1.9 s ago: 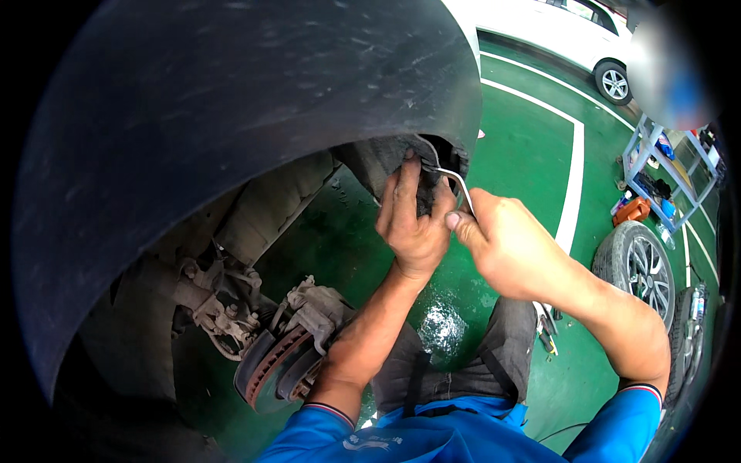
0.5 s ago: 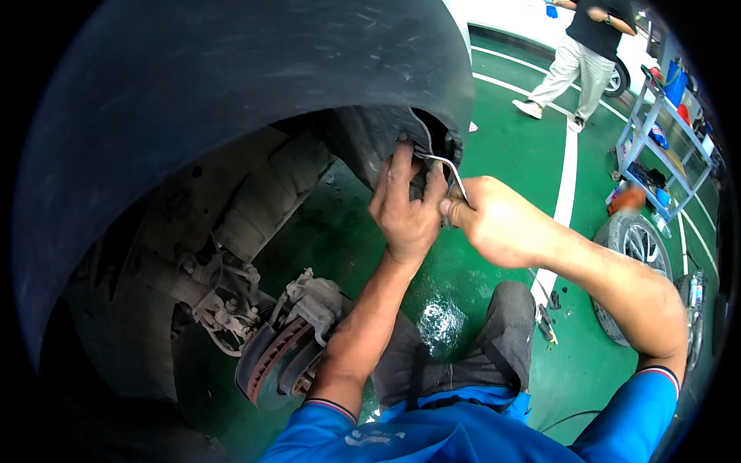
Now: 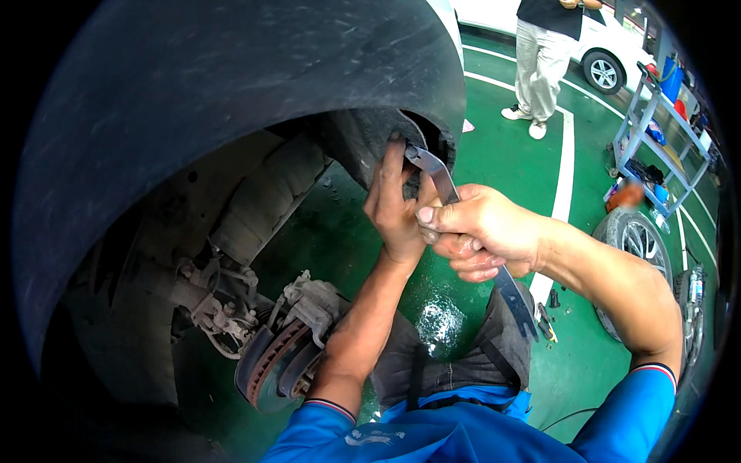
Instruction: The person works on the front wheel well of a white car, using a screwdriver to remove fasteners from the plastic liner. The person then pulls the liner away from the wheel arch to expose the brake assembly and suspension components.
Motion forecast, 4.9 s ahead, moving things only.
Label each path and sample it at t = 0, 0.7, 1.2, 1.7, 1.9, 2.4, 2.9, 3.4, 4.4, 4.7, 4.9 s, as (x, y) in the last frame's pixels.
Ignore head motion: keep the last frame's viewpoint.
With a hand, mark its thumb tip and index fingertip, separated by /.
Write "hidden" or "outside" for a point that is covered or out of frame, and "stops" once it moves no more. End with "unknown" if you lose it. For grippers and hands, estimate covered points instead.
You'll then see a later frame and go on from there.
metal trim clip pry tool: (472, 237) (452, 188) (467, 243) (463, 209) (486, 217) (520, 146) (507, 129) (516, 127) (535, 82) (526, 88) (509, 117)
black plastic wheel well liner: (370, 139) (374, 137) (371, 130) (370, 132) (367, 129) (356, 127) (351, 149) (337, 160) (333, 147) (350, 146) (348, 144)
round black plastic clip: (411, 152) (412, 153) (412, 154) (416, 151) (413, 152) (423, 148) (420, 137) hidden hidden hidden (418, 150)
left hand: (429, 167)/(394, 137) (434, 164)/(397, 136) (434, 166)/(397, 134) (437, 163)/(396, 133) (441, 164)/(401, 137) (436, 151)/(405, 137) (432, 142)/(412, 131) (419, 157)/(404, 158) (420, 161)/(402, 152) (433, 156)/(415, 146) (442, 162)/(409, 140)
right hand: (422, 212)/(442, 241) (456, 212)/(473, 222) (415, 225)/(447, 251) (453, 234)/(460, 229) (480, 244)/(483, 240) (490, 125)/(489, 115) (491, 90)/(487, 89) (502, 88)/(490, 77) (517, 83)/(495, 70) (502, 91)/(493, 75) (489, 97)/(488, 85)

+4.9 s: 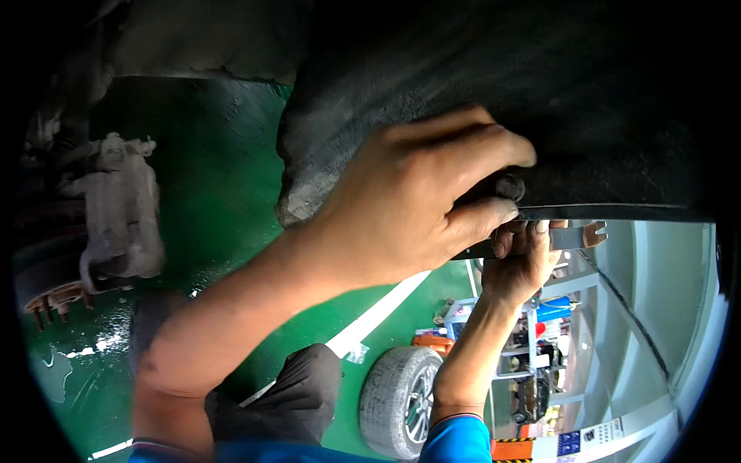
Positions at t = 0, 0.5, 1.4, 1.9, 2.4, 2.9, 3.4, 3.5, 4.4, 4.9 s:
metal trim clip pry tool: (533, 241) (528, 237) (536, 232) (513, 246) (401, 258) (334, 264) (320, 267) (317, 268) (328, 269) (378, 264)
black plastic wheel well liner: (446, 81) (484, 84) (469, 83) (412, 126) (368, 136) (356, 146) (347, 149) (351, 146) (381, 129) (395, 133)
left hand: (493, 215)/(516, 166) (472, 193)/(466, 181) (475, 198)/(476, 197) (344, 232)/(334, 190) (288, 196)/(273, 181) (280, 210)/(281, 210) (274, 201)/(277, 201) (275, 199)/(277, 199) (310, 201)/(289, 180) (344, 223)/(342, 194)
right hand: (545, 214)/(544, 205) (530, 205)/(529, 206) (533, 202)/(531, 206) (524, 214)/(520, 204) (401, 227)/(401, 225) (338, 230)/(333, 230) (319, 236)/(314, 235) (316, 237)/(312, 235) (328, 239)/(326, 238) (376, 232)/(385, 230)

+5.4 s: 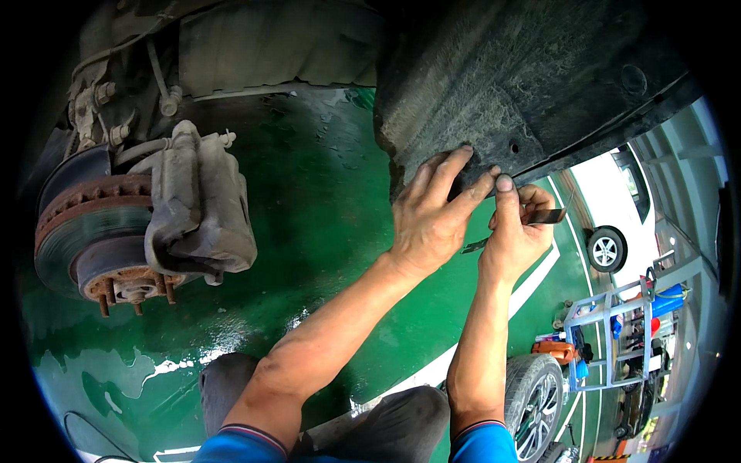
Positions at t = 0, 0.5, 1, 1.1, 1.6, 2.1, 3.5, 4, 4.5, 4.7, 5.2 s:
metal trim clip pry tool: (515, 227) (512, 226) (477, 255) (468, 249) (462, 246) (505, 236) (428, 446) (435, 448) stops
black and yellow screwdriver: hidden hidden hidden hidden hidden hidden (412, 402) (412, 402) (412, 405) (449, 419) (496, 438)
left hand: (469, 196)/(494, 172) (466, 185)/(500, 166) (451, 180)/(495, 166) (451, 177)/(495, 164) (464, 185)/(483, 146) (485, 188)/(510, 160) (493, 287)/(504, 272) (419, 343)/(427, 339) (396, 352)/(401, 348) (396, 348)/(401, 344) (429, 368)/(434, 363)
right hand: (504, 182)/(518, 195) (509, 192)/(521, 197) (457, 226)/(465, 224) (439, 230)/(450, 231) (446, 223)/(455, 225) (536, 208)/(519, 204) (419, 448)/(425, 448) (422, 420)/(429, 416) (407, 421)/(416, 412) (441, 438)/(449, 428) (486, 450)/(495, 446)

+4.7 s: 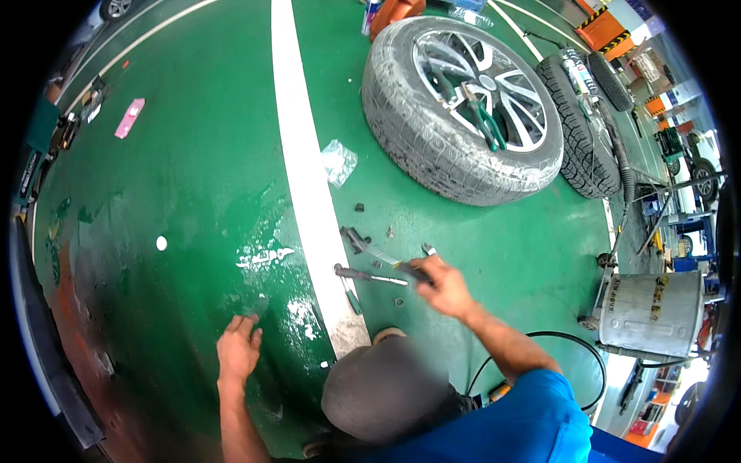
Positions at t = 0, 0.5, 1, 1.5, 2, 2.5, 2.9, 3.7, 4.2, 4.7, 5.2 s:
black and yellow screwdriver: (397, 264) (478, 188) (532, 135) (530, 139) (422, 125) (138, 334) (91, 442) hidden hidden (79, 430) (78, 419)
small metal screw with washer: (447, 108) (447, 108) (439, 102) (426, 106) (245, 215) (113, 370) hidden hidden hidden hidden hidden
left hand: (256, 332)/(254, 319) (291, 292)/(290, 278) (432, 113)/(430, 98) (418, 106)/(420, 106) (234, 221)/(237, 206) (115, 372)/(110, 351) unknown
right hand: (422, 285)/(415, 264) (488, 213)/(492, 191) (517, 151)/(526, 148) (515, 153)/(525, 149) (388, 143)/(386, 126) (132, 366)/(122, 358) (96, 437)/(79, 435) unknown

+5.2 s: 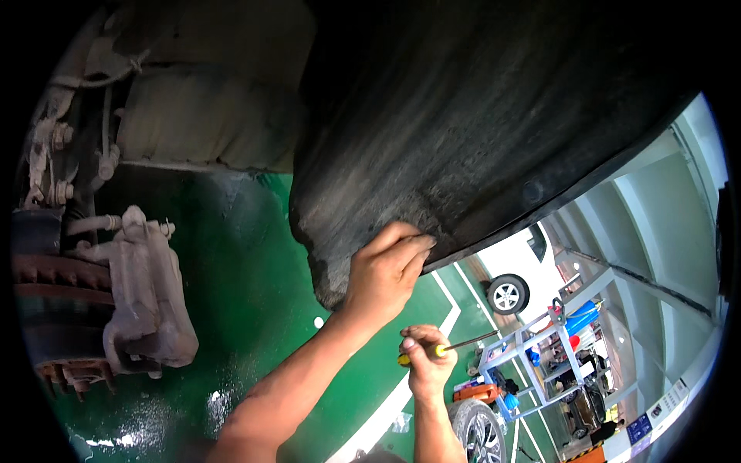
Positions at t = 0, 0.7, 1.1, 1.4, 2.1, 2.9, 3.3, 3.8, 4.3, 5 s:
black and yellow screwdriver: (440, 350) (433, 362) (418, 366) (413, 369) (358, 333) (352, 292) (352, 287) (358, 264) (368, 270) (367, 271)
left hand: (421, 250)/(427, 239) (421, 246)/(424, 236) (416, 245)/(418, 233) (411, 246)/(408, 239) (321, 346)/(313, 323) (297, 342)/(284, 317) (298, 344)/(280, 307) (298, 305)/(278, 274) (322, 328)/(316, 285) (311, 325)/(298, 290)
right hand: (404, 341)/(408, 335) (398, 353)/(400, 348) (386, 360)/(389, 355) (382, 365)/(385, 360) (352, 342)/(338, 335) (381, 263)/(356, 268) (384, 260)/(360, 261) (395, 245)/(363, 235) (407, 240)/(364, 228) (414, 235)/(366, 227)

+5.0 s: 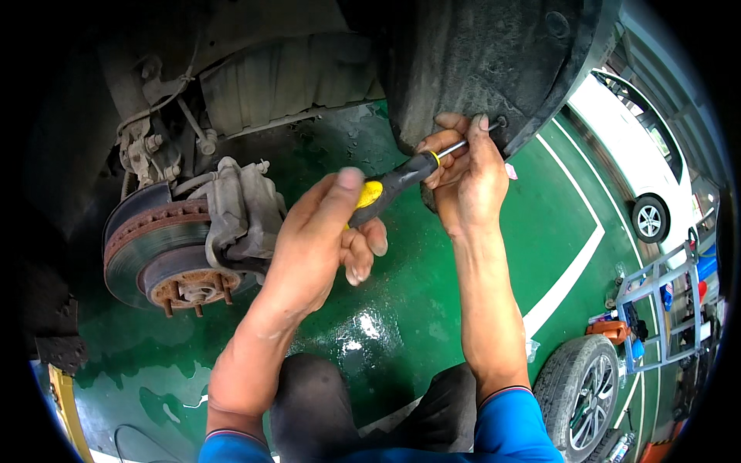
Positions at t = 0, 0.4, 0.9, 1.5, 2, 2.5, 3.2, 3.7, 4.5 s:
black and yellow screwdriver: (435, 159) (435, 156) (431, 153) (429, 146) (429, 150) (429, 148) (437, 143) stops
left hand: (368, 210)/(371, 186) (368, 192)/(370, 182) (371, 184)/(378, 174) (376, 179)/(366, 142) (389, 188)/(373, 152) (383, 173)/(373, 169) (385, 194)/(378, 139) (388, 184)/(382, 140) (411, 186)/(395, 159)
right hand: (486, 118)/(437, 120) (447, 124)/(421, 121) (442, 126)/(421, 116) (440, 134)/(424, 114) (441, 135)/(425, 116) (438, 131)/(425, 112) (438, 133)/(422, 113) (446, 138)/(425, 110) (459, 127)/(428, 112)

